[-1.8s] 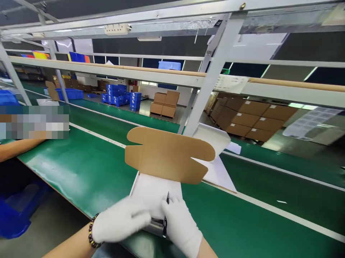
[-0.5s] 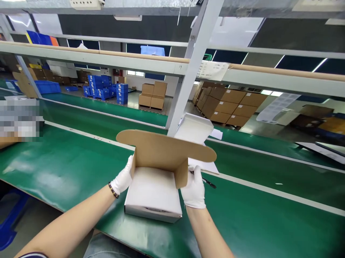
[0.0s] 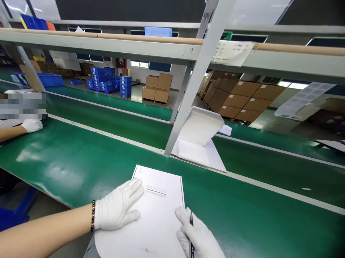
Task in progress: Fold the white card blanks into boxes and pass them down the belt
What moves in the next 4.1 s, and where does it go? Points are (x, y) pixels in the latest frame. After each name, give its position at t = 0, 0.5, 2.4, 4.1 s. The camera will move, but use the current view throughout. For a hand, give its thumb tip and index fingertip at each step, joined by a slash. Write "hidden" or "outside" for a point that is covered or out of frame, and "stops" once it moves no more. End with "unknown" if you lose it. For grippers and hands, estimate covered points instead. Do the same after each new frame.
white cardboard box: (155, 211) (153, 215) hidden (253, 211)
black pen: (191, 235) outside (231, 174) (219, 198)
left hand: (138, 212)/(146, 189) (130, 219)/(125, 192) unknown
right hand: (184, 220)/(185, 232) (175, 241)/(180, 243) (203, 164)/(203, 176) (221, 191)/(223, 180)

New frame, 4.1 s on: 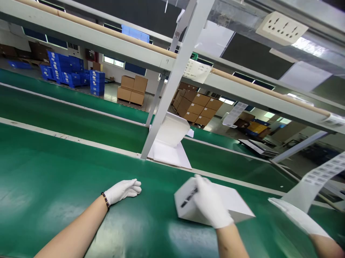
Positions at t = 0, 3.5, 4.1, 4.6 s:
white cardboard box: hidden outside (22, 171) (58, 188)
black pen: (189, 197) hidden hidden (141, 209)

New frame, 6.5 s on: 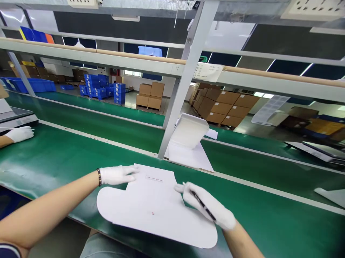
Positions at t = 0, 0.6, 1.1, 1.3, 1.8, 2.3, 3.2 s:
white cardboard box: (153, 201) (150, 211) (160, 174) (157, 161) (154, 184) (159, 188) (169, 198)
black pen: hidden (182, 238) (192, 190) (182, 161) (188, 188) (210, 218) (214, 177)
left hand: (136, 180)/(140, 175) (127, 215)/(124, 194) (135, 167)/(135, 160) (140, 146)/(138, 144) (130, 170)/(133, 164) unknown

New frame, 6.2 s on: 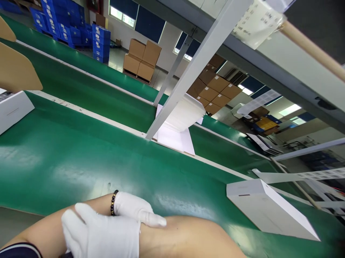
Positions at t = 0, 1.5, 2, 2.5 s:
black pen: hidden outside outside (143, 210)
left hand: (166, 224)/(156, 237) outside outside (143, 184)/(142, 184)
right hand: outside outside outside (137, 186)/(142, 185)

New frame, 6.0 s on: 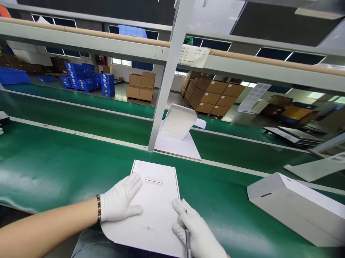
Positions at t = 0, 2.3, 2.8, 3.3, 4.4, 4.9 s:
white cardboard box: (151, 204) (137, 169) (130, 168) (166, 194) stops
black pen: (188, 238) (167, 196) (200, 187) (238, 185) (210, 173) (221, 190)
left hand: (141, 206)/(143, 181) (132, 151)/(131, 142) (122, 155)/(135, 166) (158, 172)/(160, 186) (155, 170)/(163, 183) (154, 171)/(161, 183)
right hand: (177, 223)/(174, 209) (156, 180)/(159, 185) (193, 175)/(191, 179) (206, 169)/(203, 178) (193, 167)/(201, 181) (198, 172)/(195, 175)

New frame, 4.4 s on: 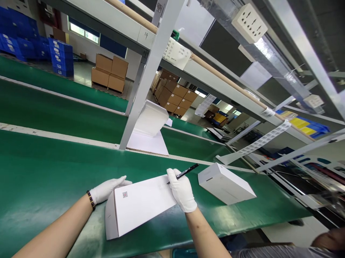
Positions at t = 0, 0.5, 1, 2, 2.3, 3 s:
white cardboard box: (225, 184) (225, 184) (225, 184) (236, 191) (253, 205) (251, 191)
white cardboard box: (141, 206) (140, 205) (165, 182) (178, 176) (192, 180) (227, 190)
black pen: (183, 173) (194, 191) (137, 194) (238, 201) (279, 223) (276, 197)
left hand: (129, 176)/(137, 188) (128, 177)/(135, 187) (124, 171)/(130, 177) (169, 187)/(163, 167) unknown
right hand: (168, 169)/(175, 182) (175, 175)/(171, 177) (141, 188)/(140, 174) (242, 196)/(239, 189) (268, 213)/(271, 214) (270, 190)/(279, 197)

